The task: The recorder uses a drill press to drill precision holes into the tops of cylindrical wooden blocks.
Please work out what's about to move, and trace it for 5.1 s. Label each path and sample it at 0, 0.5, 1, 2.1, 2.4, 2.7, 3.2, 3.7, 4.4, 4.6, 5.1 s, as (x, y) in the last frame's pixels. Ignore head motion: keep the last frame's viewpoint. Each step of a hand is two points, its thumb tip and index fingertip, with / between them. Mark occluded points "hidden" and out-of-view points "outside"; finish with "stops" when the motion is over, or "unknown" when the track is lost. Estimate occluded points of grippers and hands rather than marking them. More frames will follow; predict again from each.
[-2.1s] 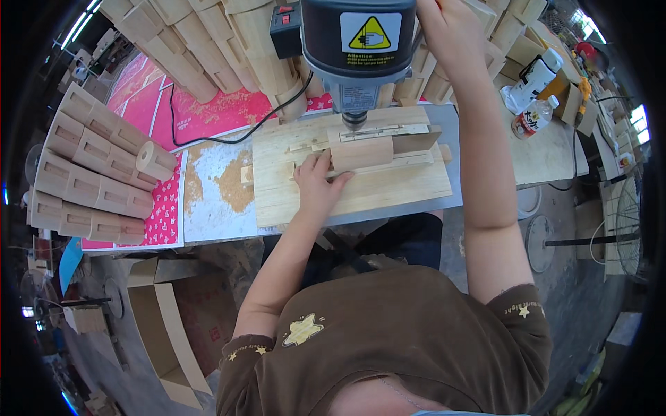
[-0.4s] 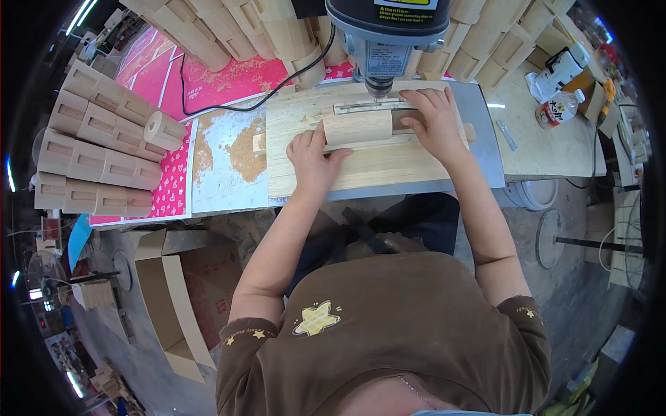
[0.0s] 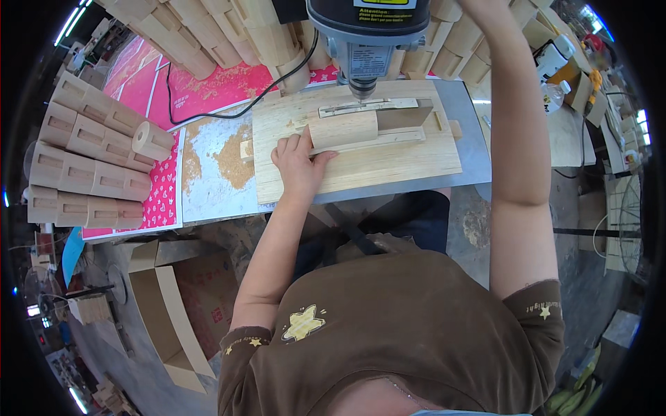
slotted cylindrical wooden block: (343, 126) (342, 123) (366, 124) (368, 125) (363, 124) (266, 145) (321, 150) (339, 122) stops
wooden drilling jig with metal bracket: (381, 124) (381, 122) (403, 123) (400, 123) (397, 121) (376, 125) (370, 145) (379, 120) stops
drill press feed lever with red knob: hidden (419, 68) hidden outside outside outside hidden hidden (435, 5) (427, 54) (430, 61)
left hand: (334, 156)/(312, 124) (333, 154)/(309, 124) (347, 153)/(326, 123) (352, 151)/(335, 130) (348, 148)/(336, 131) (263, 160)/(256, 163) (301, 129)/(302, 146) (338, 159)/(313, 126) (332, 155)/(313, 127) stops
right hand: outside (416, 99)/(412, 90) outside outside (410, 98)/(412, 73) (411, 118)/(413, 101) (402, 130)/(402, 111) (396, 118)/(391, 89) outside (440, 67)/(440, 51) (439, 77)/(434, 72)

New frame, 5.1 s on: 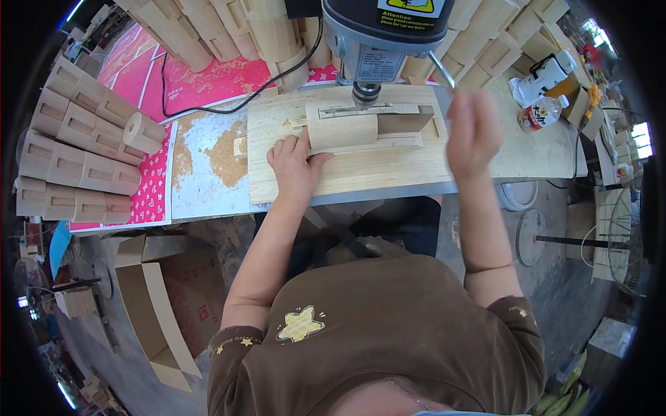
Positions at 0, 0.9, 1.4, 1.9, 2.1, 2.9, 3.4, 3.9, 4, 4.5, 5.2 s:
slotted cylindrical wooden block: (341, 126) (368, 122) (374, 122) (335, 140) (228, 151) hidden hidden (115, 119) stops
wooden drilling jig with metal bracket: (380, 125) (405, 123) (410, 124) (382, 154) (384, 157) (380, 161) (380, 158) (378, 158) (376, 155) (381, 162) (371, 160)
drill press feed lever with red knob: (444, 71) (432, 80) hidden hidden hidden outside outside outside outside outside hidden
left hand: (327, 158)/(308, 129) (351, 152)/(334, 121) (357, 152)/(339, 128) (310, 169)/(299, 145) (205, 176)/(196, 154) (119, 92)/(102, 86) unknown
right hand: (449, 86)/(444, 82) (421, 110)/(417, 107) outside (424, 146)/(423, 132) (436, 162)/(437, 149) (429, 171)/(432, 155) (425, 169)/(426, 155) (420, 172)/(422, 154) (420, 170)/(422, 152) (422, 178)/(424, 159) (413, 151)/(409, 135)

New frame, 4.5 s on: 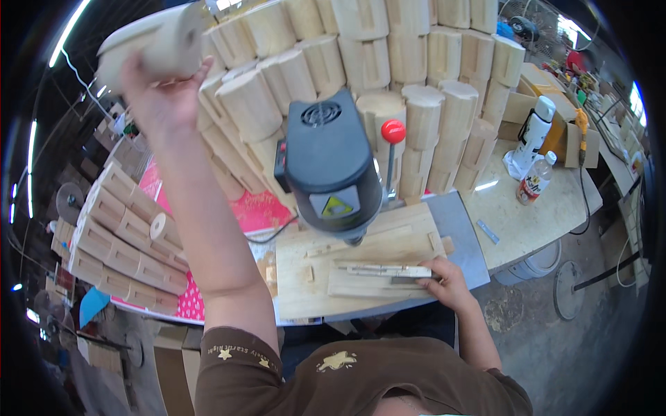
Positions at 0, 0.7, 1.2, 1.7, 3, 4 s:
slotted cylindrical wooden block: (154, 47) (321, 286) (355, 271) (356, 244) (353, 245) (370, 244)
wooden drilling jig with metal bracket: (383, 278) (376, 276) (387, 267) (382, 244) (380, 244) (399, 241)
drill press feed lever with red knob: (391, 156) hidden hidden hidden (390, 217) (391, 222)
left hand: (145, 48)/(148, 47) (314, 308)/(318, 268) (348, 299)/(322, 258) (345, 276)/(325, 252) (342, 275)/(324, 254) (360, 272)/(342, 250)
right hand: (420, 284)/(420, 268) (409, 263)/(405, 250) (406, 260)/(403, 246) (400, 238)/(400, 221) (407, 218)/(406, 217) (402, 235)/(399, 233)

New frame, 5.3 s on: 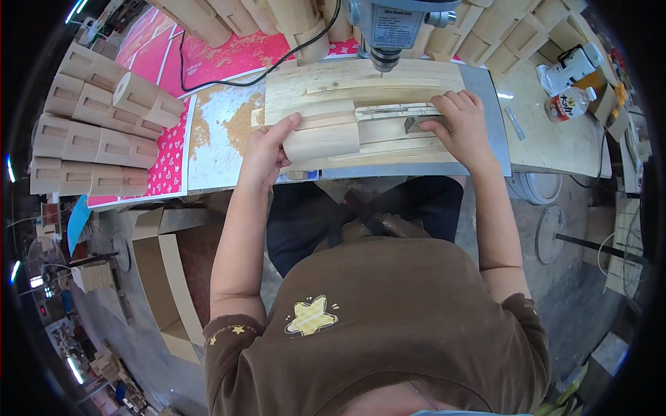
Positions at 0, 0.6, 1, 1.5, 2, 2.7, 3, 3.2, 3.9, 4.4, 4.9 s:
slotted cylindrical wooden block: (321, 131) (373, 96) (364, 97) (362, 99) (362, 101) (388, 98) (389, 99) (379, 97) (324, 113) (327, 129) (384, 109)
wooden drilling jig with metal bracket: (390, 129) (410, 101) (401, 102) (402, 102) (402, 103) (426, 103) (427, 103) (418, 100) (402, 112) (395, 128) (417, 116)
drill press feed lever with red knob: hidden hidden hidden (468, 32) (464, 48) (461, 45) (456, 54) (469, 3) hidden hidden hidden
left hand: (298, 115)/(298, 134) (359, 135)/(335, 98) (348, 130)/(332, 97) (346, 131)/(330, 99) (346, 132)/(329, 100) (368, 129)/(355, 94) (370, 128)/(357, 94) (368, 129)/(354, 97) (305, 135)/(291, 124) (305, 113)/(305, 132) (369, 149)/(346, 113)
right hand: (426, 123)/(433, 103) (419, 103)/(421, 74) (497, 35)/(512, 14) (481, 34)/(485, 35) (469, 70)/(465, 67) (463, 72)/(458, 73) (448, 84)/(449, 77) outside (442, 108)/(444, 93) (435, 122)/(439, 108) (433, 114)/(432, 92)

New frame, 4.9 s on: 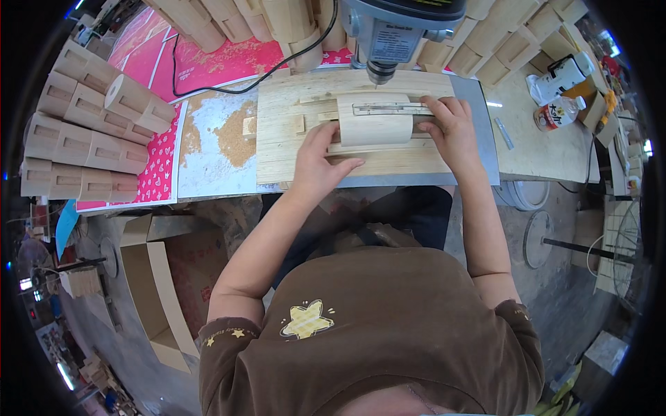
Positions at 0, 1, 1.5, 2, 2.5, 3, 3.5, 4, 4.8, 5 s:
slotted cylindrical wooden block: (375, 120) (353, 109) (355, 108) (384, 106) (381, 109) (382, 107) (373, 109) (273, 136) (91, 86) (101, 85)
wooden drilling jig with metal bracket: (408, 126) (393, 112) (395, 113) (422, 112) (419, 112) (420, 112) (410, 116) (345, 163) (380, 152) (373, 155)
drill press feed lever with red knob: hidden (474, 20) (448, 61) (448, 62) (449, 62) (481, 16) hidden hidden hidden outside
left hand: (359, 159)/(338, 123) (340, 141)/(321, 109) (340, 141)/(321, 109) (364, 138)/(349, 104) (362, 138)/(348, 106) (363, 138)/(348, 106) (353, 134)/(343, 116) (240, 163)/(233, 135) (98, 80)/(88, 80) (102, 80)/(92, 79)
right hand: (423, 124)/(423, 102) (490, 1)/outside (434, 95)/(432, 80) outside (440, 93)/(435, 87) outside (433, 112)/(436, 96) (411, 154)/(408, 133) (428, 161)/(430, 143) (423, 166)/(426, 146)

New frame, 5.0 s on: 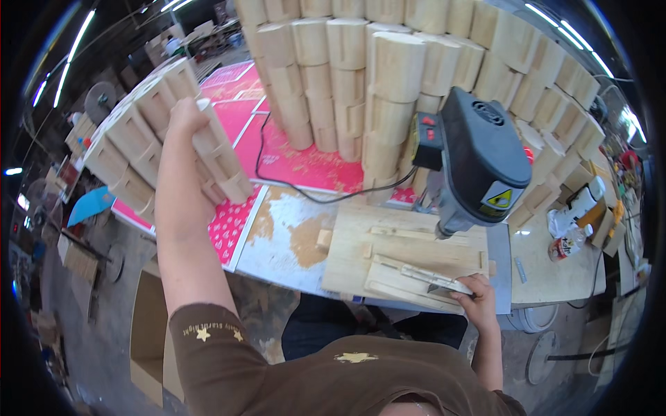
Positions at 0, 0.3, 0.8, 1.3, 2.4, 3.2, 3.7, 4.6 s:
slotted cylindrical wooden block: hidden outside outside (433, 4) (366, 276) (399, 273) (427, 246) (410, 243)
wooden drilling jig with metal bracket: (418, 284) (422, 284) (419, 286) (419, 286) (427, 276) (431, 278) (452, 253) (438, 250)
drill press feed lever with red knob: (529, 156) (529, 156) (529, 156) (529, 156) hidden hidden hidden (511, 222)
left hand: (205, 120)/(195, 111) (236, 83)/(217, 65) (447, 12)/outside (440, 5)/outside (385, 271)/(384, 247) (401, 215)/(405, 220) (409, 278)/(397, 249) (389, 267)/(385, 239)
right hand: (454, 297)/(460, 282) (452, 299)/(457, 285) (447, 300)/(453, 285) (444, 300)/(450, 284) (459, 272)/(460, 258) (454, 274)/(457, 259) (463, 253)/(469, 237) (525, 197)/(520, 193)

